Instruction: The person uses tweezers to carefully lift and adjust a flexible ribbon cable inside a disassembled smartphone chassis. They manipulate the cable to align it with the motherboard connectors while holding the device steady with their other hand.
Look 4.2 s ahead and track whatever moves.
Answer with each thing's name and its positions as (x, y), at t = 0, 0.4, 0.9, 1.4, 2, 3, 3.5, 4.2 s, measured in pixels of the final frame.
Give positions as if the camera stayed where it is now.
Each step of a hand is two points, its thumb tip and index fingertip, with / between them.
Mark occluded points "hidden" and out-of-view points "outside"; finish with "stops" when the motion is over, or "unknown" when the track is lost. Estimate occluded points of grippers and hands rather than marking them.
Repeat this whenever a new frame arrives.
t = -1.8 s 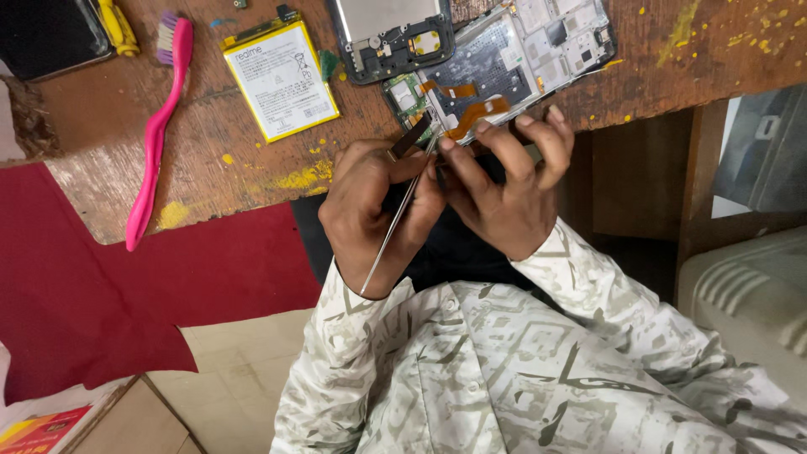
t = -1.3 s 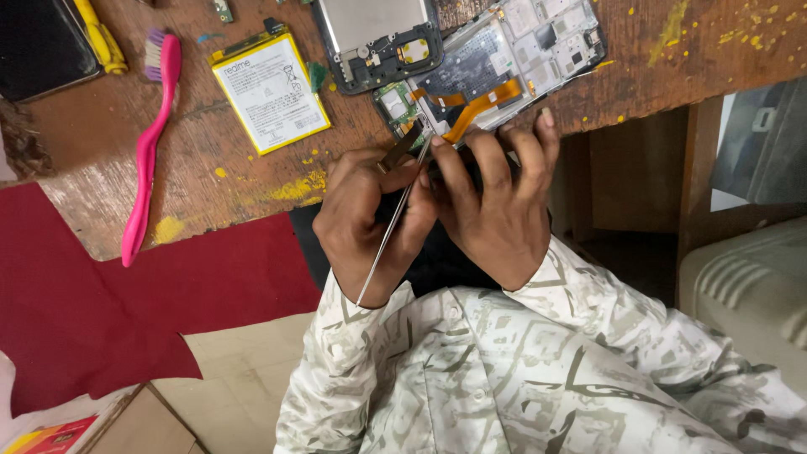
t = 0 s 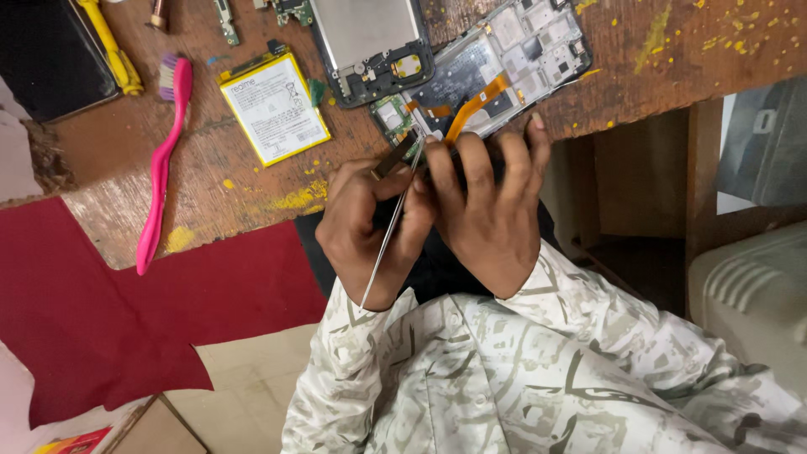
metal tweezers: (392, 223) (395, 221) (398, 221) (320, 245) (335, 180) stops
left hand: (417, 182)/(401, 179) (419, 179)/(402, 169) (419, 176)/(406, 167) (348, 196)/(329, 196) (373, 151)/(366, 132) (376, 160)/(371, 140) stops
right hand: (430, 172)/(437, 141) (428, 171)/(433, 139) (430, 168)/(432, 136) (421, 174)/(431, 136) (391, 187)/(429, 142) (386, 198)/(424, 143) stops

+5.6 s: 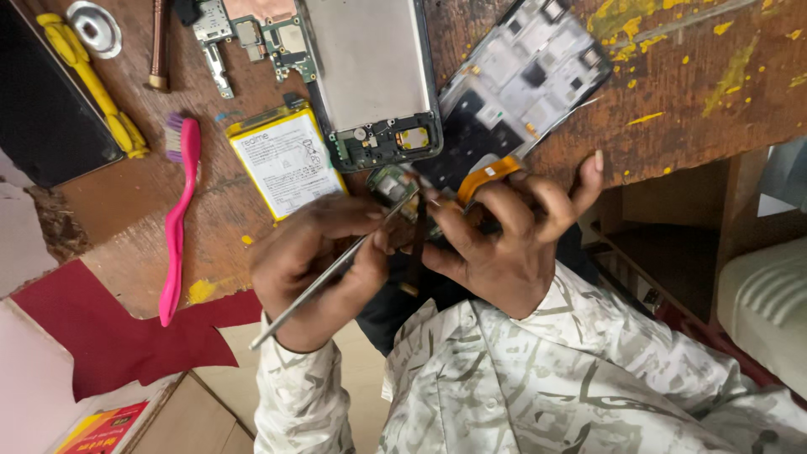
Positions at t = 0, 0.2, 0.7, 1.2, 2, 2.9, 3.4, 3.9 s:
metal tweezers: (335, 267) (335, 278) (338, 280) (338, 283) (348, 288) (365, 287) (318, 311) (210, 138)
phone chassis with orange ribbon cables: (497, 111) (490, 112) (482, 104) (489, 105) (463, 110) (449, 110) (462, 193) (500, 241)
left hand: (379, 238)/(373, 223) (378, 234)/(370, 225) (380, 233)/(367, 223) (381, 234)/(368, 223) (375, 236)/(365, 225) (373, 239)/(360, 226) (312, 288)/(299, 294) (238, 259)/(219, 213)
right hand: (406, 249)/(433, 202) (407, 252)/(430, 201) (403, 252)/(426, 203) (407, 250)/(431, 204) (415, 246)/(431, 204) (413, 254)/(437, 207) (412, 266)/(434, 226) (506, 299)/(536, 258)

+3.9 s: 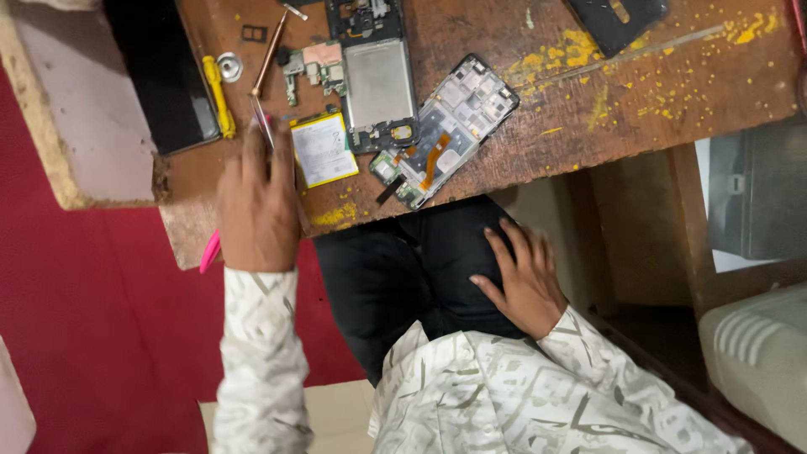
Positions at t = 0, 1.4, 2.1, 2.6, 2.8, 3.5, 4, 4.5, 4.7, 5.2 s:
metal tweezers: (266, 129) (242, 118) stops
phone chassis with orange ribbon cables: (445, 131) (445, 131) (443, 105) (488, 68) (487, 70) (483, 68) (472, 50) (461, 47) (462, 47) (467, 55)
yellow-edged phone battery: (324, 149) (290, 122) (287, 116) stops
left hand: (278, 174)/(279, 129) (347, 142)/(336, 119) (423, 185)/(370, 138) (491, 157)/(437, 106) (500, 151)/(441, 105) (474, 158)/(434, 91) (454, 139)/(451, 66) (446, 136)/(424, 54) (444, 131)/(422, 48) (347, 155)/(329, 136)
right hand: (474, 274)/(492, 228) (544, 240)/(544, 211) (481, 135)/(500, 74) (505, 94)/(525, 40) (510, 91)/(529, 51) (506, 116)/(496, 105) (483, 141)/(489, 109) (478, 133)/(484, 77) (481, 119)/(494, 65) (499, 84)/(507, 60)

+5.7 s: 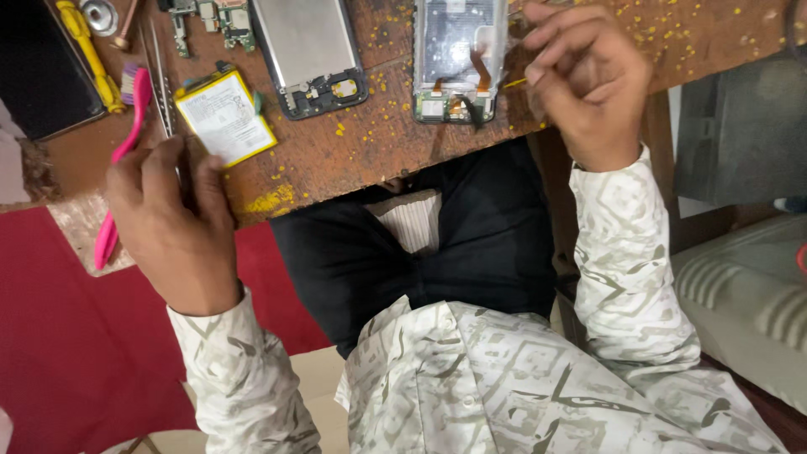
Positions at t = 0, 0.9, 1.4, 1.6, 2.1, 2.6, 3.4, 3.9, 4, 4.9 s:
metal tweezers: (161, 107) (168, 97) (163, 96) (163, 96) (163, 96) (163, 96) (163, 108) (166, 130) (163, 131) (169, 111)
phone chassis with orange ribbon cables: (459, 40) (457, 39) (450, 42) (446, 38) (452, 39) (450, 45) (447, 50) (458, 62) (457, 62) (452, 58)
left hand: (208, 164)/(171, 148) (166, 175)/(166, 130) (405, 154)/(397, 132) (433, 125)/(430, 97) (422, 128)/(430, 97) (271, 161)/(260, 147) (202, 176)/(186, 167) (192, 172)/(184, 165) (193, 174)/(182, 166) (190, 163)/(181, 154)
right hand: (530, 71)/(539, 62) (459, 143)/(449, 89) (457, 131)/(446, 82) (451, 127)/(440, 77) (461, 129)/(446, 81) (504, 109)/(487, 91) (482, 114)/(497, 111) (495, 119)/(509, 123) (497, 119)/(510, 122) (492, 121)/(506, 128)

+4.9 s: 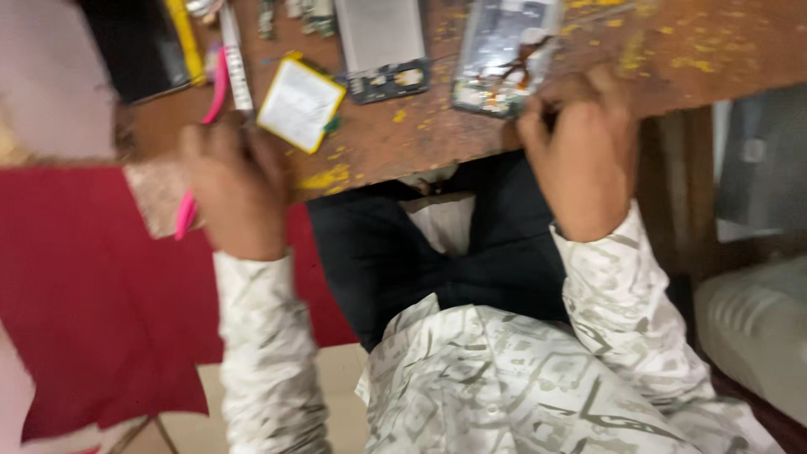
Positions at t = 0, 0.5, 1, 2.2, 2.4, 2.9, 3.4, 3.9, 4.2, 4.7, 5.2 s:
metal tweezers: (237, 78) (220, 49) (226, 61) (166, 94) (153, 101) (381, 157) (435, 158) (419, 155) (411, 159) (434, 145) (443, 143)
phone chassis with orange ribbon cables: (504, 45) (496, 30) (498, 8) (495, 11) (489, 14) (480, 22) (484, 18) (482, 15) (478, 16) (468, 27) (468, 30)
left hand: (248, 130)/(240, 121) (228, 102)/(217, 107) (226, 124)/(220, 128) (126, 117)/(97, 103) (160, 181)/(139, 161) (372, 178)/(362, 168) (455, 162)/(441, 147) (423, 162)/(422, 144) (427, 161)/(412, 155) (443, 155)/(435, 140) (452, 149)/(445, 138)
right hand: (538, 108)/(550, 116) (520, 113)/(531, 104) (533, 101)/(514, 88) (517, 89)/(515, 83) (509, 91)/(506, 81) (510, 97)/(496, 85) (511, 89)/(496, 78) (502, 99)/(496, 76) (477, 131)/(503, 67) (474, 114)/(494, 61) (483, 109)/(492, 61)

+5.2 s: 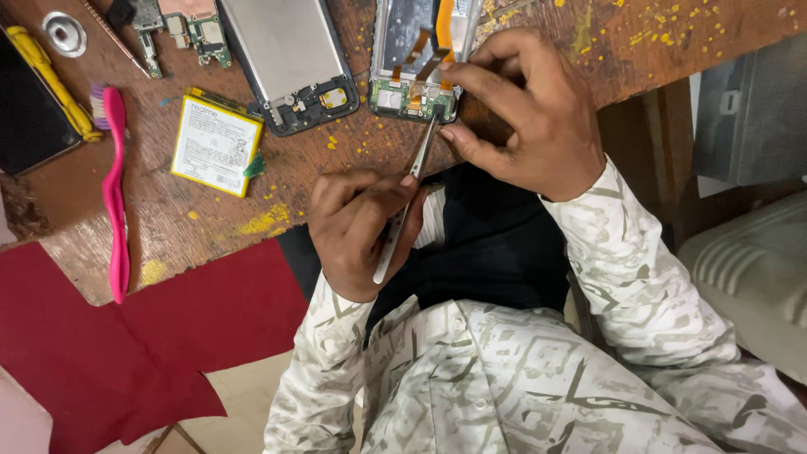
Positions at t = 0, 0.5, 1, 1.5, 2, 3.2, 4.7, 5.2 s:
metal tweezers: (406, 202) (430, 191) (426, 193) (429, 191) (430, 189) (374, 209) (326, 185) (304, 164)
left hand: (421, 190)/(409, 187) (427, 184)/(436, 143) (423, 178)/(439, 138) (427, 173)/(439, 137) (429, 170)/(438, 137) (381, 182)/(386, 146) (357, 162)/(363, 126) (348, 149)/(341, 112)
right hand: (453, 131)/(457, 80) (455, 130)/(472, 48) (453, 126)/(494, 2) (456, 126)/(496, 10) (455, 123)/(491, 9) (460, 121)/(497, 11) (464, 124)/(500, 16) (467, 121)/(508, 9)

